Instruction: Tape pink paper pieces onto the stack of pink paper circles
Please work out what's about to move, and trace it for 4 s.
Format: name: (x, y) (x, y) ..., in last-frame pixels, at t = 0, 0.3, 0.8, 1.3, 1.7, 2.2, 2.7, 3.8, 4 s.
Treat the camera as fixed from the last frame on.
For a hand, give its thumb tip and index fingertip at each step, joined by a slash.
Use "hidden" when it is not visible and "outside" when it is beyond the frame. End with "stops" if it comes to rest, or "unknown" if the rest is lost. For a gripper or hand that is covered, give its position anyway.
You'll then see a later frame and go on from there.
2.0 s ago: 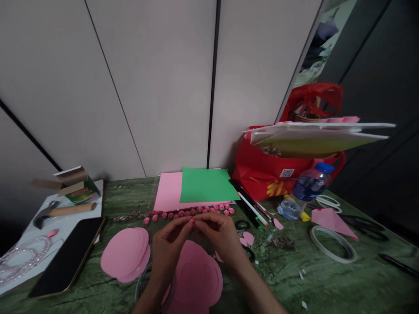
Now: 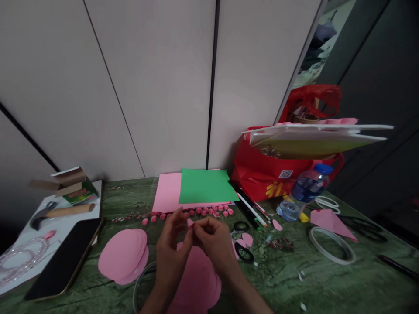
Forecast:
small rolled pink paper rose: (191, 223) (188, 226) (192, 222) (186, 227) (188, 228) (192, 222) (192, 227) (169, 216) (170, 217)
thin roll of white tape: (153, 287) (153, 287) (153, 287) (153, 287) (153, 287) (153, 287) (153, 287) (157, 277) (158, 275)
left hand: (191, 228)/(182, 209) (189, 228)/(179, 209) (192, 228)/(179, 209) (187, 227)/(173, 209) (190, 228)/(176, 208) (193, 229)/(184, 210) (192, 230)/(195, 222) (171, 219)/(172, 212) (174, 219)/(174, 213)

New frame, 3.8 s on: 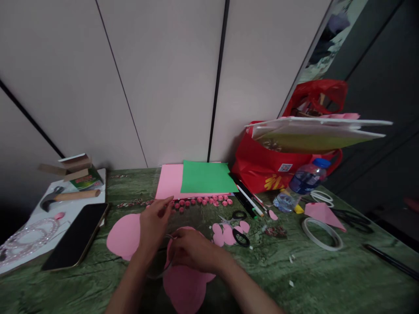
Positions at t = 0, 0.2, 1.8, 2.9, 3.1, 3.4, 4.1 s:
small rolled pink paper rose: (172, 201) (173, 202) (172, 199) (179, 204) (179, 204) (178, 204) (180, 208)
thin roll of white tape: (163, 251) (164, 249) (167, 241) (172, 249) (172, 249) (171, 249) (169, 254)
small black-handled scissors: (236, 226) (236, 226) (235, 224) (200, 237) (188, 247) (204, 241) (197, 241)
left hand: (174, 204)/(175, 198) (177, 204)/(177, 199) (174, 202)/(173, 196) (181, 207)/(181, 201) (180, 206)/(181, 201) (180, 206)/(181, 201) (184, 211)/(185, 205)

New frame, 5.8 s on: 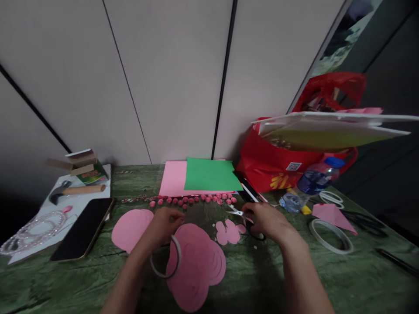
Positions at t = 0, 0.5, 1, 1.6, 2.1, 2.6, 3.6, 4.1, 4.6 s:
small rolled pink paper rose: hidden hidden (186, 205) (193, 208) (198, 211) (198, 212) (200, 213) (200, 211) (199, 209)
thin roll of white tape: (166, 256) (166, 248) stops
left hand: (183, 220)/(187, 220) (174, 218)/(178, 225) (185, 208)/(189, 205) (194, 209)/(196, 207) (198, 213)/(201, 209) (200, 214)/(202, 210) (202, 215)/(203, 211) (197, 213)/(202, 206) (198, 211)/(202, 206)
right hand: (257, 229)/(241, 215) (248, 212)/(244, 212) (236, 213)/(234, 214) (234, 211)/(233, 214) (203, 213)/(204, 220) (202, 214)/(203, 221) (205, 212)/(208, 219) (201, 210)/(203, 207) (203, 209)/(208, 206)

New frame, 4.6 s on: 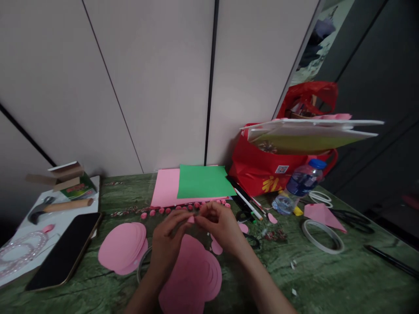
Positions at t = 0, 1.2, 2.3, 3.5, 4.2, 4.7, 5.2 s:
right hand: (195, 219)/(200, 216) (196, 218)/(191, 224) (197, 218)/(190, 220) (192, 224)/(181, 218) (194, 219)/(189, 217) stops

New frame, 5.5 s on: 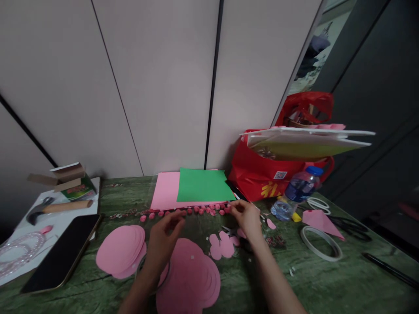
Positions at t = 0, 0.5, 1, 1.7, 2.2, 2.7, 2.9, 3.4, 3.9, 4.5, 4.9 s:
spiral-cut pink paper circle: (201, 282) (201, 282) (201, 282) (201, 282) (201, 282) (201, 282) (201, 282) (203, 288) (196, 262) (185, 229) (183, 240)
left hand: (186, 221)/(186, 213) (142, 216)/(144, 216) unknown
right hand: (230, 207)/(227, 207) (237, 210)/(232, 209) (239, 208)/(233, 206) (235, 211)/(231, 209) (232, 204)/(229, 198) (200, 275)/(192, 258) (209, 272)/(199, 255) (213, 277)/(205, 266) (209, 249)/(207, 248) (204, 218)/(206, 214) (195, 231)/(197, 228)

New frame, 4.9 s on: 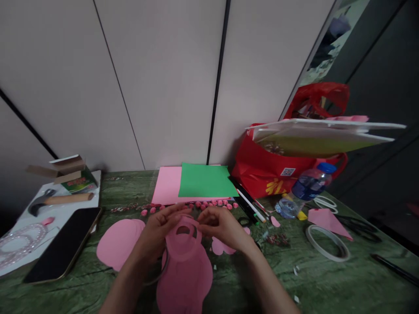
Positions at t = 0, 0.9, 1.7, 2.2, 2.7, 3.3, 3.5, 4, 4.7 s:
spiral-cut pink paper circle: (184, 237) (188, 244) (191, 252) (190, 256) (190, 255) (190, 252) (188, 244) (190, 244) (190, 248)
left hand: (185, 217)/(187, 207) (189, 217)/(192, 218) (192, 219)/(190, 223) (190, 219)/(190, 222) (190, 218)/(190, 221) (189, 217)/(190, 220) (188, 216)/(189, 220) (191, 218)/(192, 222) (191, 218)/(194, 222)
right hand: (197, 227)/(199, 224) (194, 220)/(194, 222) (191, 227)/(192, 221) (194, 224)/(192, 219) (194, 223)/(191, 220) (193, 223)/(194, 213) (194, 219)/(192, 207) (195, 218)/(198, 204) (192, 231)/(194, 209)

